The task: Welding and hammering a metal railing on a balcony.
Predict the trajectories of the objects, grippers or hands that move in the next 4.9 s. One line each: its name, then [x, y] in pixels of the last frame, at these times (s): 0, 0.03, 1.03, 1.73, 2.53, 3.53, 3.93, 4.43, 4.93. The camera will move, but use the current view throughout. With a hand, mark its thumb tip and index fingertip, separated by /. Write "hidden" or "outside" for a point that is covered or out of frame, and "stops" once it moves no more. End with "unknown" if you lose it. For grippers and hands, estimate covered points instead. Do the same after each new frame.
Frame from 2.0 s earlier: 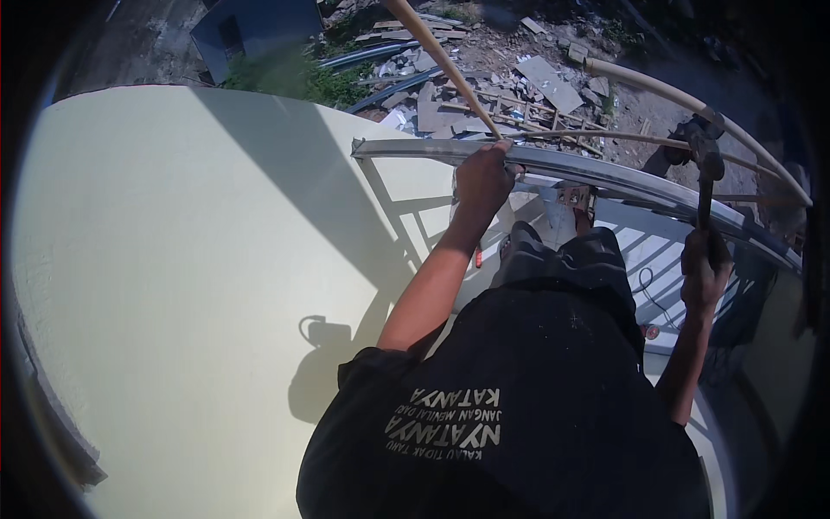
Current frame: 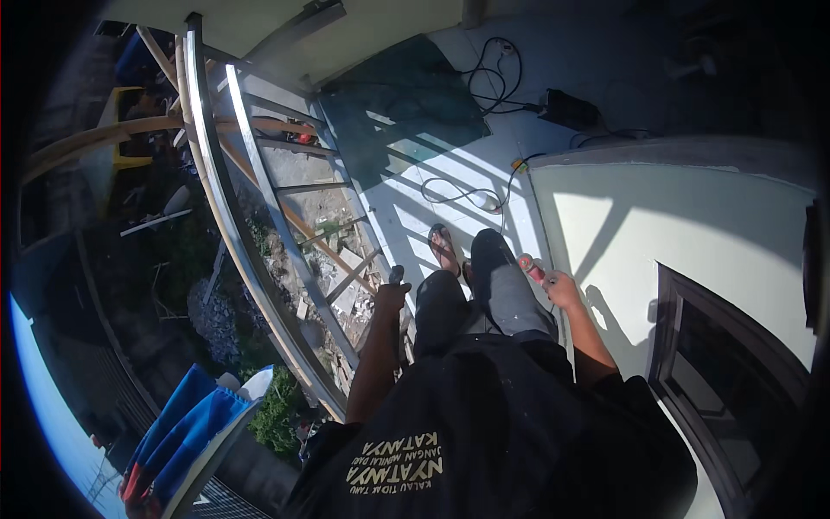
hammer with wooden handle: [394, 288] [393, 286] [419, 268] [487, 325] [552, 346] [539, 474] [498, 511] [487, 514] [486, 514]
black welding electrode holder with cable: hidden hidden [439, 74] [432, 176] [406, 480] [491, 506] [481, 510] [475, 516] [470, 517]
left hand: [409, 292]/[405, 295] [406, 290]/[403, 291] [434, 263]/[428, 272] [492, 312]/[497, 320] [545, 344]/[551, 332] [537, 484]/[535, 477] outside/[494, 514] outside/[485, 517] outside/[486, 518]
right hand: [542, 284]/[546, 283] [539, 272]/[543, 272] [454, 80]/[454, 78] [451, 63]/[447, 56] [430, 473]/[414, 473] [488, 506]/[485, 501] [491, 512]/[481, 508] [488, 518]/[477, 512] outside/[473, 515]

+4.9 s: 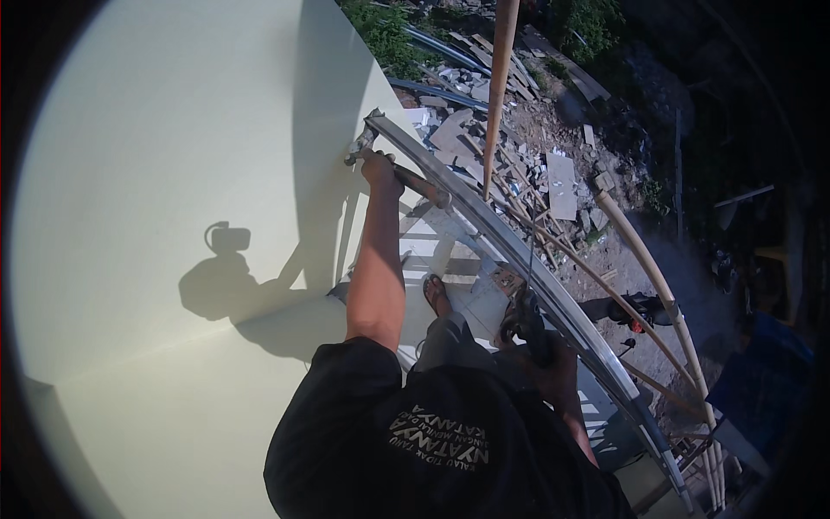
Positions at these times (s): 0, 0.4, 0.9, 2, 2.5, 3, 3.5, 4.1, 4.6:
hammer with wooden handle: [389, 169] [384, 173] [385, 212] [325, 338] [328, 333] [328, 342] [332, 333] stops
black welding electrode holder with cable: [530, 324] [539, 323] [535, 306] [397, 184] [389, 177] stops
left hand: [358, 151]/[377, 153] [361, 148]/[378, 151] [376, 180]/[383, 189] [340, 343]/[331, 347] [339, 334]/[332, 342] [342, 351]/[333, 353] [342, 334]/[335, 345] stops
right hand: [517, 356]/[529, 337] [524, 356]/[535, 335] [528, 338]/[536, 318] [397, 211]/[407, 196] [391, 204]/[400, 191] [389, 206]/[399, 189] [389, 210]/[400, 192] [387, 207]/[398, 190] [385, 203]/[396, 187]

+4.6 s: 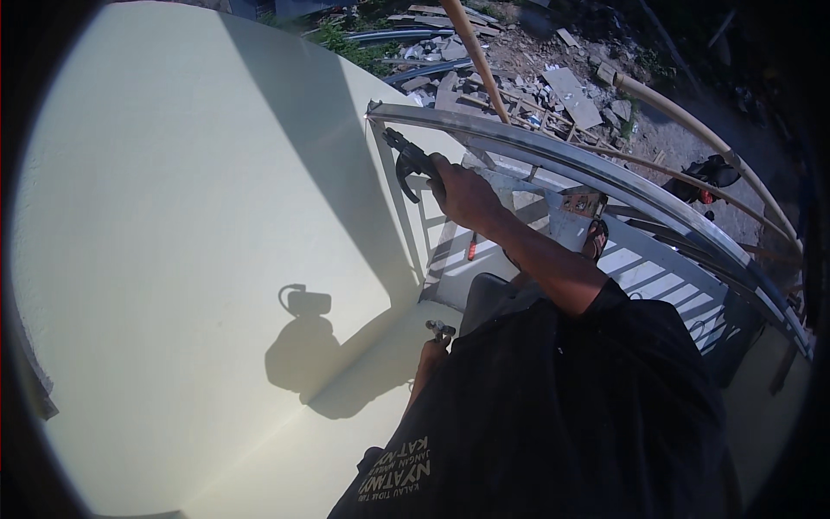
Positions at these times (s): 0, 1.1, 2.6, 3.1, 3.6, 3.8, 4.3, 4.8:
black welding electrode holder with cable: [416, 158] [412, 158] [409, 160] [407, 159] [407, 159] [425, 157] [424, 137] [419, 136]
right hand: [435, 184]/[436, 164] [430, 186]/[433, 164] [428, 187]/[430, 166] [427, 188]/[429, 166] [427, 187]/[429, 165] [442, 185]/[445, 162] [440, 164]/[441, 143] [433, 161]/[434, 144]

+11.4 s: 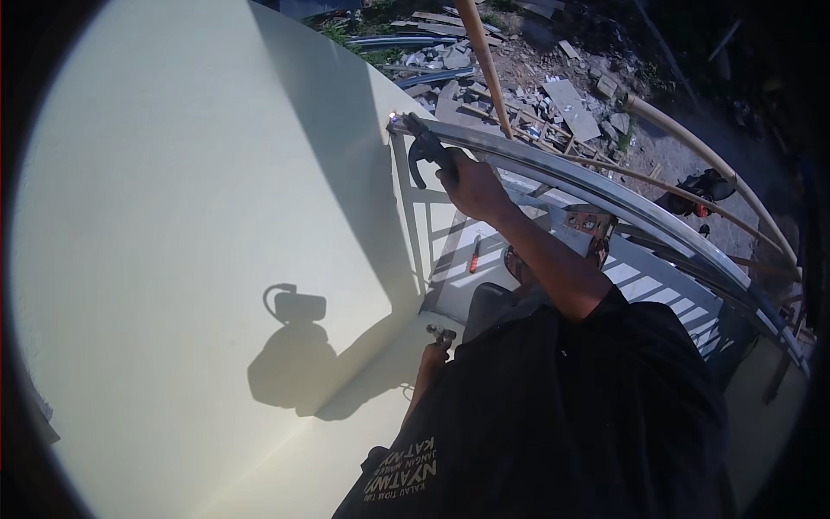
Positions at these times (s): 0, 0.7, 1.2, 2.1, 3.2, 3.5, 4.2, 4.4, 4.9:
black welding electrode holder with cable: [431, 147] [433, 149] [431, 149] [427, 163] [421, 163] [419, 163] [414, 165] stops
right hand: [441, 174]/[446, 162] [443, 175]/[447, 157] [442, 174]/[446, 158] [439, 191]/[441, 173] stops

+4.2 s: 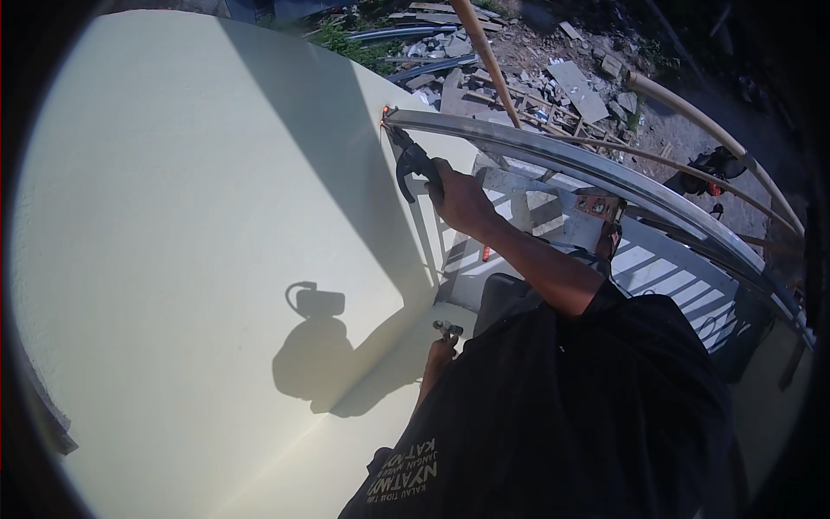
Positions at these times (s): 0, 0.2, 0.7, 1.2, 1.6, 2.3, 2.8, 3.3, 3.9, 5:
hammer with wooden handle: [447, 337] [447, 338] [447, 339] [446, 341] [446, 340] [464, 331] [489, 319] [532, 362] [508, 365] [513, 363]
black welding electrode holder with cable: [418, 159] [416, 159] [414, 158] [412, 158] [411, 157] [511, 217] [500, 260] [500, 340] [479, 343] [491, 334]
left hand: [457, 334]/[453, 347] [457, 334]/[452, 346] [457, 337]/[452, 348] [457, 337]/[452, 350] [456, 336]/[452, 348] [477, 319]/[468, 330] [488, 292]/[492, 294] [507, 347]/[518, 321] [483, 352]/[483, 331] [496, 347]/[498, 325]

